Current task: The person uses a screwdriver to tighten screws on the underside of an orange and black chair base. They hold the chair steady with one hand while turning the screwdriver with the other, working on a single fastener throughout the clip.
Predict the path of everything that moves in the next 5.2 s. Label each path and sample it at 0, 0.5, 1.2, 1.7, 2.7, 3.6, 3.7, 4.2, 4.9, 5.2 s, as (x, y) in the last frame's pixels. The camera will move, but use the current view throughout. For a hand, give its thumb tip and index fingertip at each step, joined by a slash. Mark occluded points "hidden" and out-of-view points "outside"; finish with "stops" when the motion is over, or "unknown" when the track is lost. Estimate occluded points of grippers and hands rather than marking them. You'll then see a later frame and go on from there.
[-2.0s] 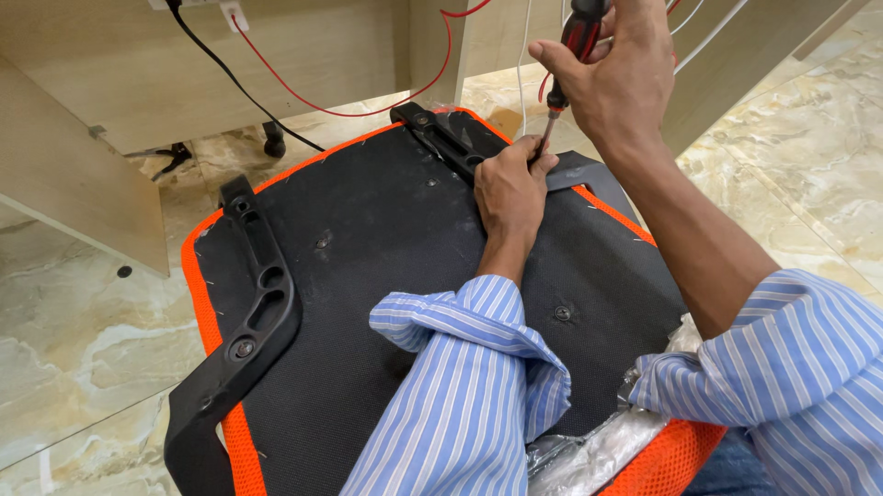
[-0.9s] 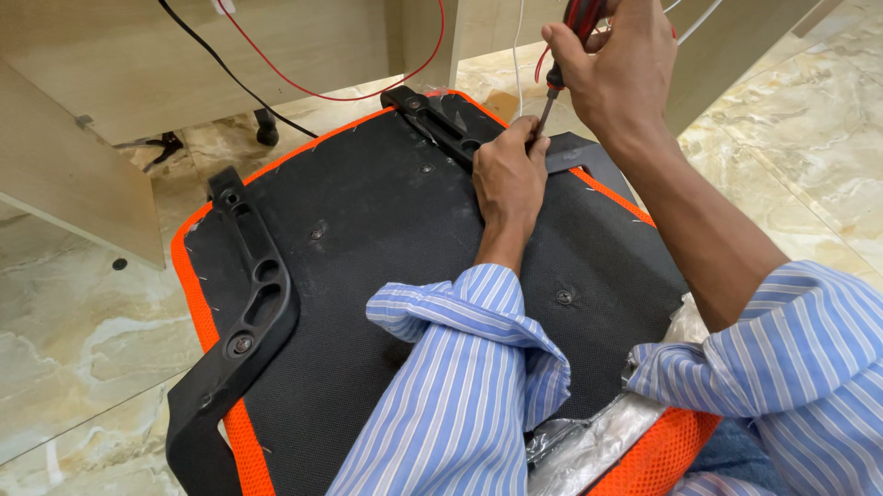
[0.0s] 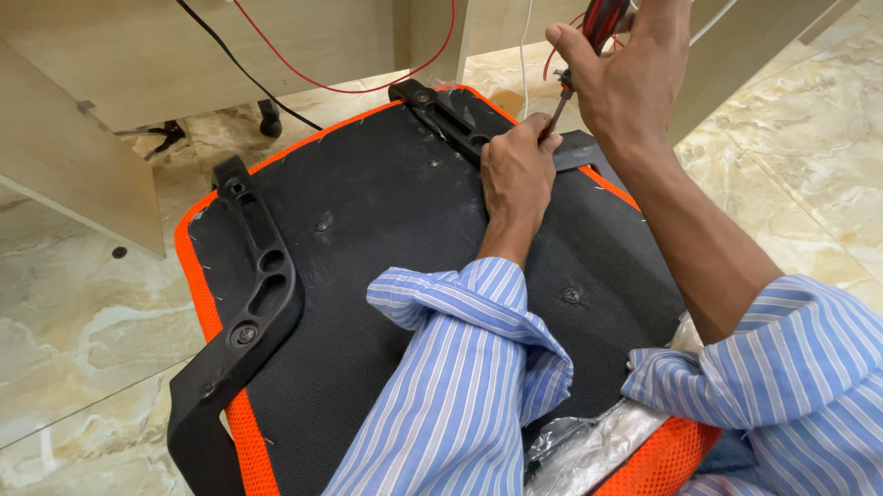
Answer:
red and black screwdriver: (581, 58) (556, 68) (565, 45) (575, 31) (577, 55) (568, 64) (566, 65) (571, 63) (568, 65) (565, 59)
right hand: (566, 35)/outside (543, 27)/(577, 17) (534, 31)/outside (555, 20)/outside (556, 35)/(611, 0) (560, 15)/(596, 25) (568, 17)/(591, 8) (575, 9)/(587, 9) (562, 24)/(603, 10) (535, 19)/(605, 9)

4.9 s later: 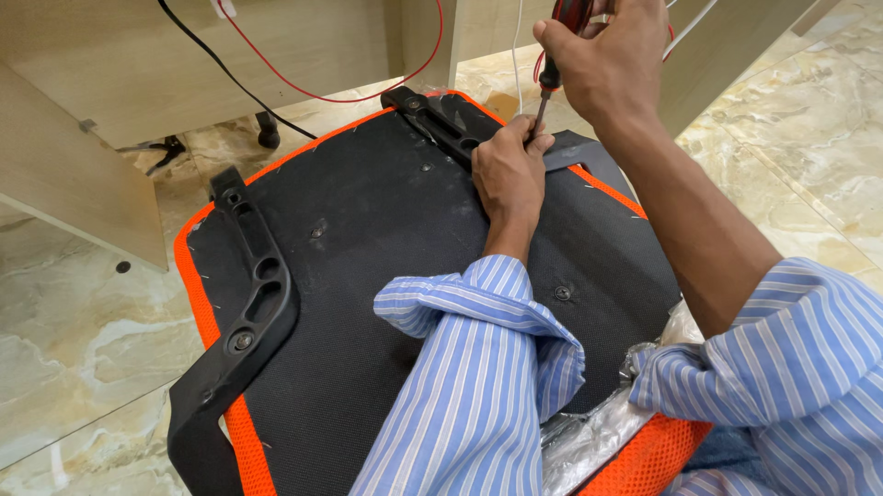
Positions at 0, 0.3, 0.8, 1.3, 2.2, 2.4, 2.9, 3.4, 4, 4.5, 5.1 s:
red and black screwdriver: (553, 69) (550, 63) (553, 69) (550, 64) (567, 51) (575, 32) (566, 33) (580, 30) (537, 31) (559, 27) (543, 47)
left hand: (552, 133)/(537, 131) (556, 132)/(538, 131) (550, 133)/(536, 126) (551, 135)/(535, 128) (543, 136)/(531, 137) (545, 136)/(531, 138) (541, 139)/(528, 144) (549, 136)/(537, 134) (540, 134)/(522, 141) (549, 148)/(532, 141) (548, 144)/(536, 147)
right hand: (545, 29)/(586, 13) (518, 25)/(586, 13) (540, 19)/(584, 11) (549, 21)/(576, 45) (547, 37)/outside (566, 36)/outside (544, 39)/outside (572, 40)/outside (521, 55)/outside (534, 54)/outside (500, 46)/outside

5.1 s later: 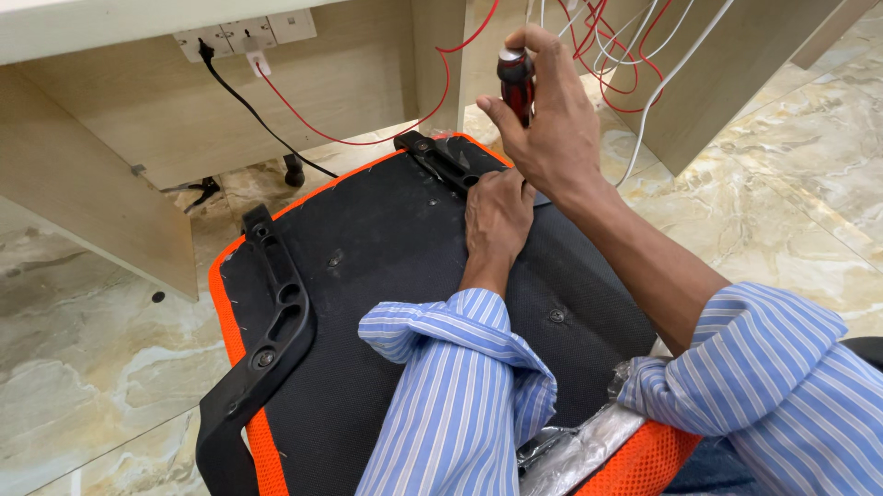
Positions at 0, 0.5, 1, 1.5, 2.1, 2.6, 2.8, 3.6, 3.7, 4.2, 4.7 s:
red and black screwdriver: (517, 102) (558, 92) (538, 99) (563, 105) (540, 109) (535, 100) (525, 109) (532, 108) (537, 108) (544, 108) (572, 99)
right hand: (482, 101)/(519, 42) (542, 72)/(586, 16) (524, 95)/(556, 31) (541, 93)/(596, 43) (513, 106)/(546, 58) (506, 109)/(542, 23) (503, 128)/(522, 45) (513, 127)/(538, 45) (517, 127)/(545, 35) (506, 125)/(554, 40) (560, 95)/(605, 40)

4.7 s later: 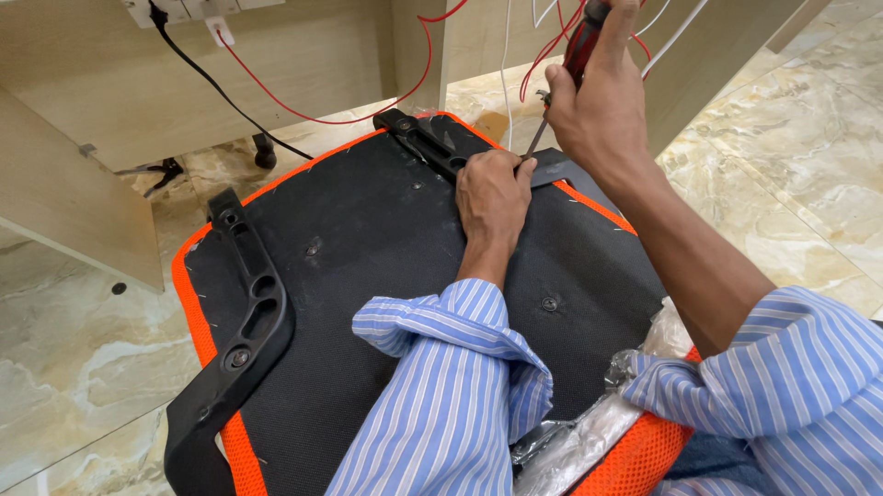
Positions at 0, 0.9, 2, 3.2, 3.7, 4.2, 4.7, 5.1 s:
red and black screwdriver: (571, 72) (568, 71) (555, 90) (542, 83) (545, 87) (545, 86) (546, 82) (546, 77)
left hand: (534, 161)/(520, 169) (534, 162)/(518, 172) (535, 161)/(525, 151) (538, 155)/(522, 154) (534, 161)/(520, 155) stops
right hand: (558, 67)/(610, 5) (543, 64)/outside (547, 66)/(599, 17) (519, 66)/(556, 28) (530, 80)/(562, 38) (534, 76)/(565, 28) (526, 73)/(554, 42) (528, 68)/(555, 42)

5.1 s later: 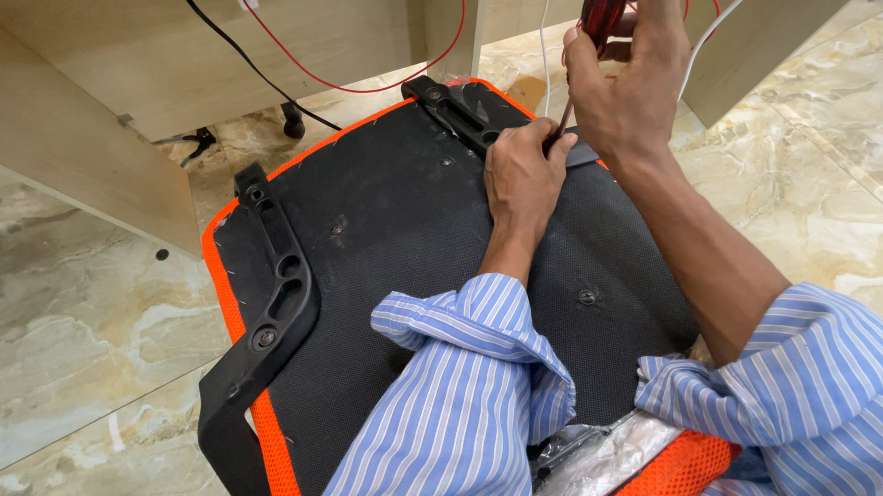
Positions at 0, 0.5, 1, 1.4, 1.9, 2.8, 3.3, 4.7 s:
red and black screwdriver: (592, 39) (594, 40) (593, 43) (572, 46) (583, 41) (600, 48) (601, 52) (603, 42)
right hand: (572, 27)/outside (580, 34)/(607, 4) (574, 40)/outside (551, 41)/outside (553, 34)/outside (569, 33)/(630, 2) (590, 25)/(634, 8) (584, 29)/(617, 10)

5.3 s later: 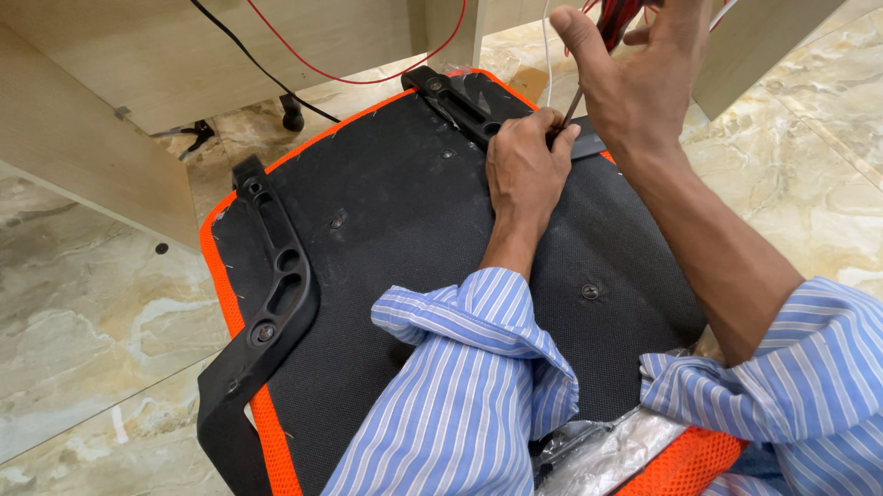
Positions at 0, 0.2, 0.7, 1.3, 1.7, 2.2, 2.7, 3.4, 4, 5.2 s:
red and black screwdriver: (607, 36) (599, 37) (599, 33) (594, 37) (612, 35) (601, 38) (586, 56) (607, 38) (604, 33) (576, 52)
right hand: (569, 16)/outside (582, 10)/outside (585, 19)/outside (553, 32)/outside (590, 20)/(629, 3) (583, 19)/(616, 3) (593, 23)/(615, 12) (600, 20)/outside (580, 20)/outside outside

